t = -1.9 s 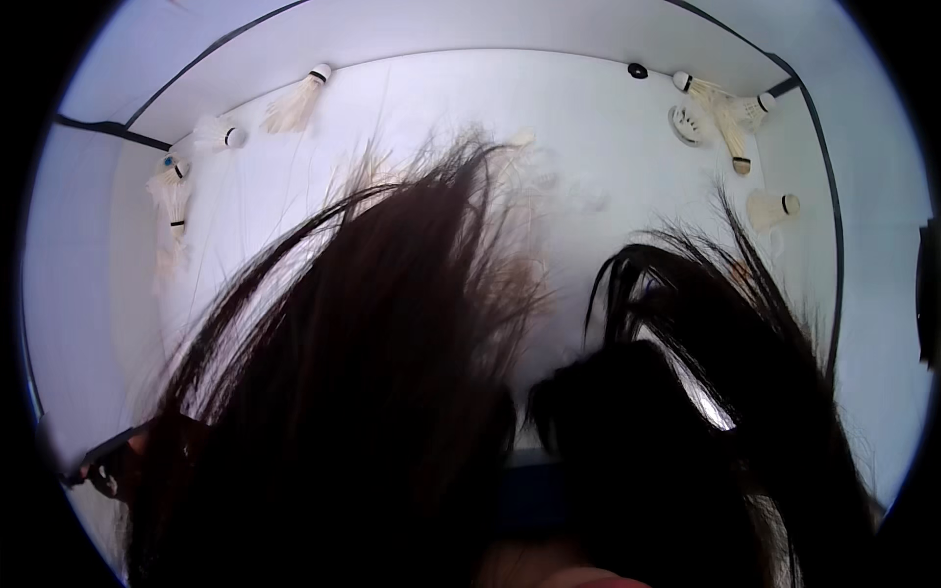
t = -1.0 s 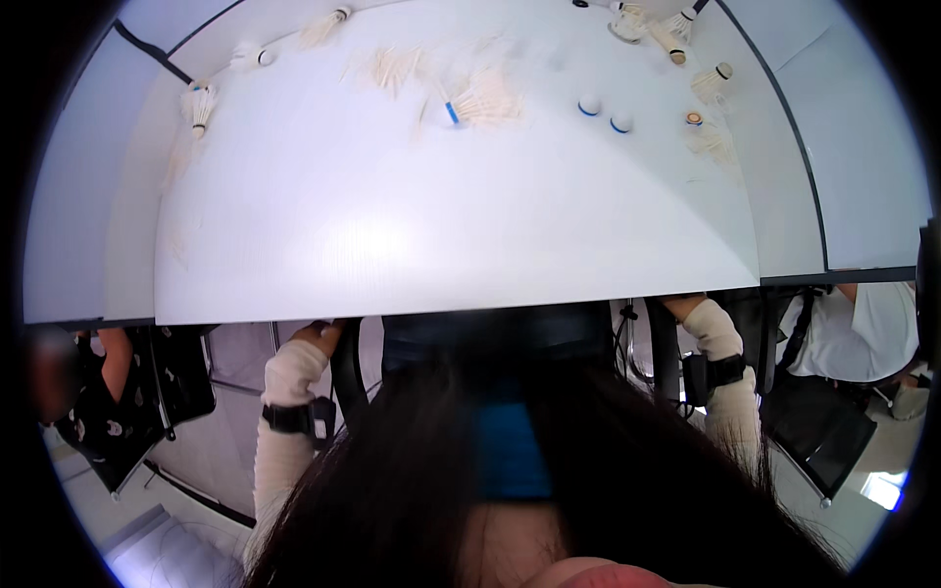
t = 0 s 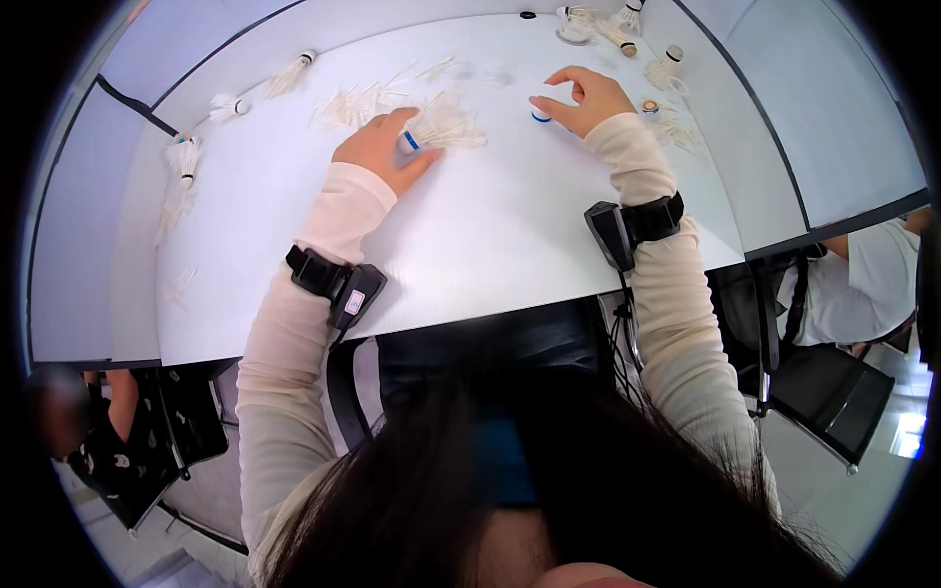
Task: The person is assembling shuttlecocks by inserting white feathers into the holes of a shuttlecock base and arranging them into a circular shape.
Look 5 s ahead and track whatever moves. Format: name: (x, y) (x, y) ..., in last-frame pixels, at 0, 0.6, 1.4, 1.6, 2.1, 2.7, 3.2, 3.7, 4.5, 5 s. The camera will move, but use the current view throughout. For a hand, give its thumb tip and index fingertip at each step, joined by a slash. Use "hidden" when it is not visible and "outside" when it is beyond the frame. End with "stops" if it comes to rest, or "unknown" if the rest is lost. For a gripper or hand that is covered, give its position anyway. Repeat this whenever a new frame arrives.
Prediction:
white shuttlecock with blue band: (428, 134) (420, 103) (379, 108) (385, 99) (432, 114) (412, 121) (430, 123) (444, 133) (455, 149) (453, 149)
white feather: hidden hidden hidden (488, 115) (490, 112) (472, 126) (468, 132) (476, 130) (480, 133) (485, 130)
left hand: (430, 150)/(412, 117) (429, 117)/(401, 102) (399, 115)/(390, 116) (399, 115)/(387, 109) (444, 134)/(421, 119) (429, 131)/(394, 115) (433, 140)/(414, 113) (440, 148)/(433, 120) (447, 162)/(446, 133) (450, 166)/(446, 135)
right hand: (535, 106)/(554, 92) (507, 108)/(515, 83) (491, 130)/(474, 104) (505, 126)/(495, 104) (495, 117)/(488, 103) (482, 122)/(484, 117) (483, 135)/(482, 109) (487, 135)/(500, 72) (484, 136)/(485, 77) (485, 123)/(487, 74)

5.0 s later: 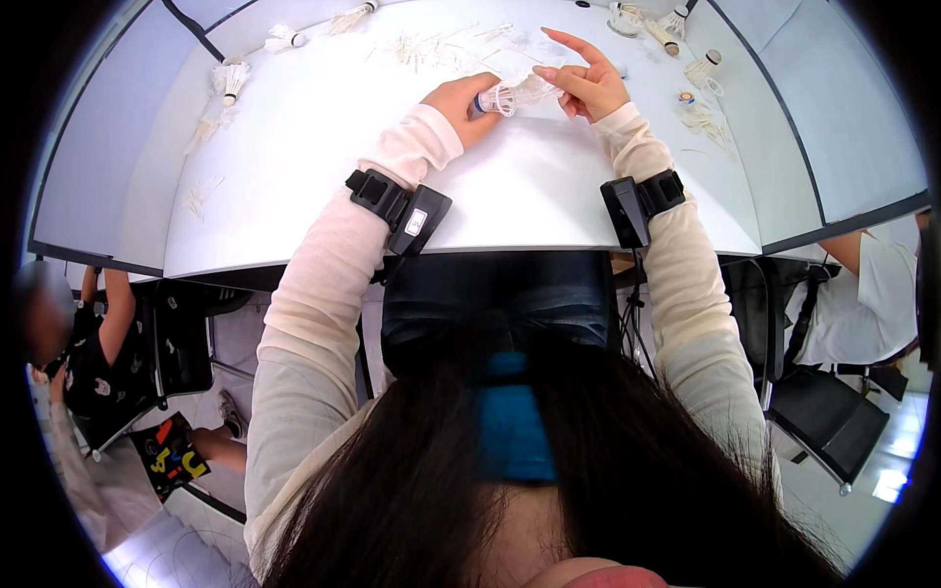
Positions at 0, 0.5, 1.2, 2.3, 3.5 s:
right hand: (541, 77)/(546, 40) (540, 73)/(548, 43) (545, 81)/(547, 45) (544, 74)/(540, 63) (545, 86)/(536, 64)

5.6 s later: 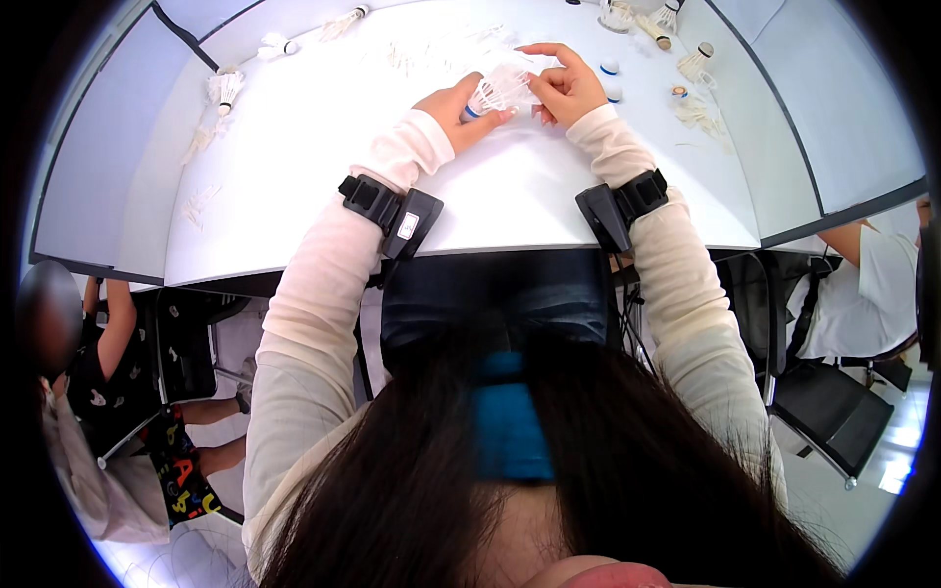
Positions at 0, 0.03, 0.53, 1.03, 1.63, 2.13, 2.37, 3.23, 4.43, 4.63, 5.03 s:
white feather: (523, 87) (523, 86) (514, 77) (508, 82) (505, 81) (507, 79) (508, 82) (508, 84) (509, 79) (513, 77) hidden
left hand: (507, 120)/(473, 81) (507, 119)/(473, 81) (503, 107)/(456, 70) (497, 109)/(483, 76) (495, 109)/(484, 77) (492, 108)/(485, 78) (491, 109)/(487, 79) (492, 109)/(483, 84) (505, 114)/(488, 90) stops
right hand: (523, 83)/(523, 59) (523, 82)/(523, 58) (525, 72)/(527, 82) (514, 84)/(531, 92) (515, 86)/(526, 90) (516, 83)/(528, 90) (514, 84)/(526, 94) (515, 87)/(526, 86) (515, 78)/(526, 87) (520, 75)/(532, 86) (550, 52)/(531, 79)

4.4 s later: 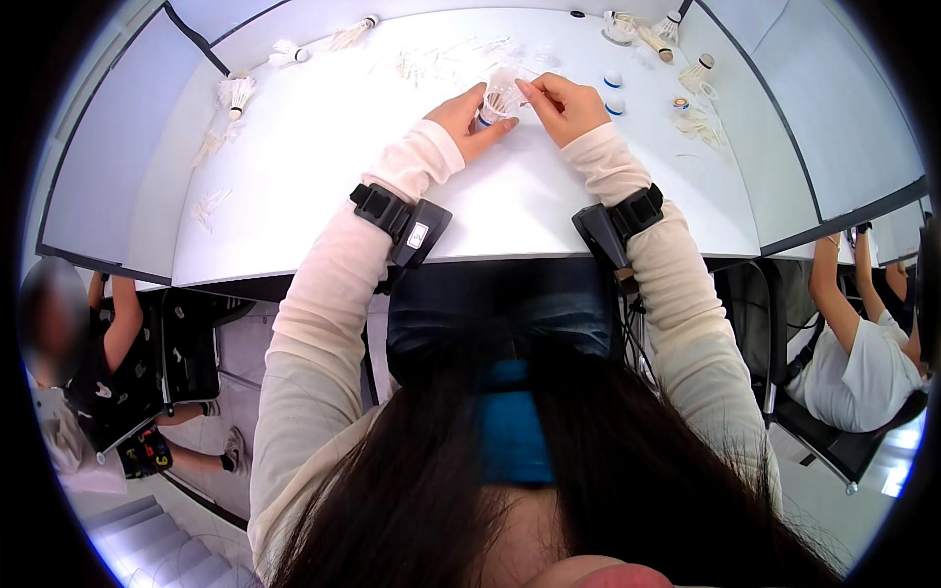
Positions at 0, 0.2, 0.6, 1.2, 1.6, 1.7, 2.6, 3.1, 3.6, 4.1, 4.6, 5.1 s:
right hand: (522, 91)/(533, 100) (527, 88)/(538, 99) (556, 65)/(538, 91) (559, 58)/(520, 88) (565, 54)/(517, 92) (568, 54)/(520, 90) (560, 57)/(520, 89) (553, 61)/(522, 92) (550, 62)/(520, 92) (565, 58)/(524, 86) (577, 54)/(528, 69) (553, 61)/(523, 89)

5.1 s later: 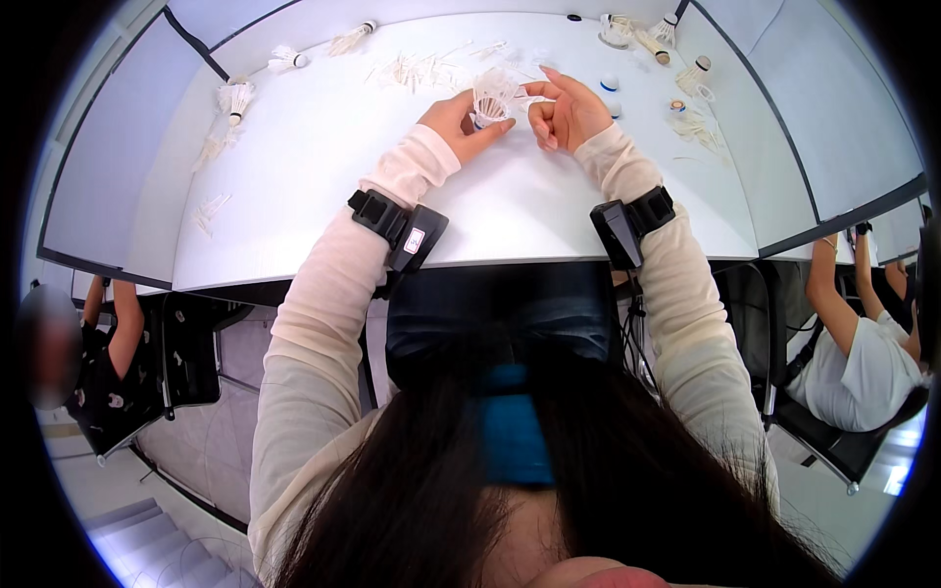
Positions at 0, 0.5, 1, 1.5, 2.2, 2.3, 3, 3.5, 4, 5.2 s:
white shuttlecock with blue band: (493, 100) (495, 100) (495, 105) (493, 106) (500, 116) stops
left hand: (510, 128)/(489, 114) (509, 131)/(491, 117) (509, 132)/(493, 118) (500, 134)/(490, 113) stops
right hand: (548, 66)/(519, 94) (552, 66)/(516, 93) (564, 61)/(517, 87) (568, 63)/(517, 79) (499, 118)/(509, 121) (500, 118)/(510, 123) (527, 113)/(529, 133) (507, 125)/(527, 141) (522, 108)/(525, 134) (530, 87)/(533, 115)

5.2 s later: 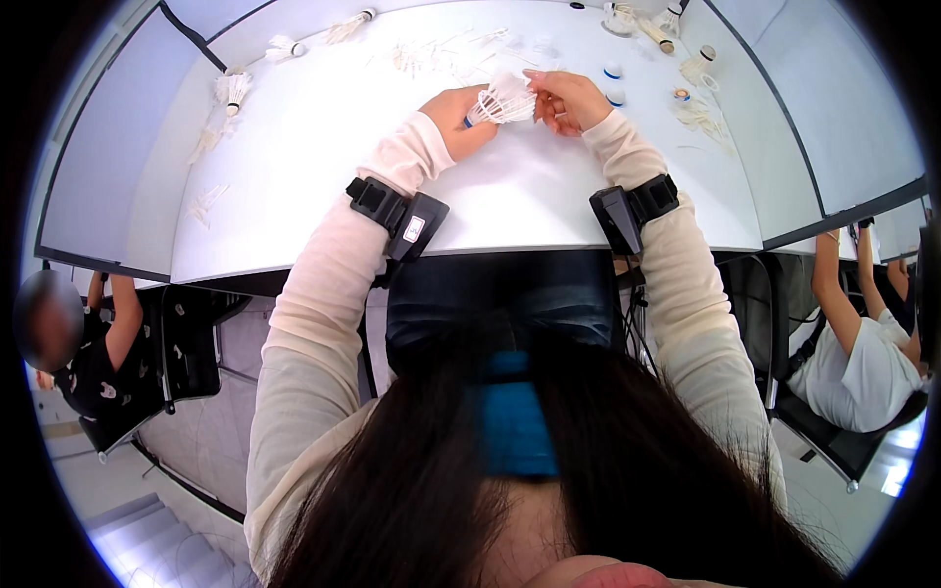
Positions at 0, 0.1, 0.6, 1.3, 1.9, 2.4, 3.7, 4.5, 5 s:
left hand: (493, 123)/(498, 104) (491, 126)/(499, 106) (490, 130)/(494, 114) (510, 114)/(486, 93) (508, 129)/(492, 106) (497, 129)/(491, 107) (512, 138)/(506, 110) (515, 128)/(506, 110) (517, 126)/(508, 107)
right hand: (528, 72)/(532, 101) (518, 82)/(527, 112) (512, 111)/(520, 124) (546, 57)/(526, 86) (545, 58)/(525, 85) (568, 49)/(531, 75) (530, 71)/(515, 91) (546, 56)/(522, 88) (561, 53)/(524, 78)

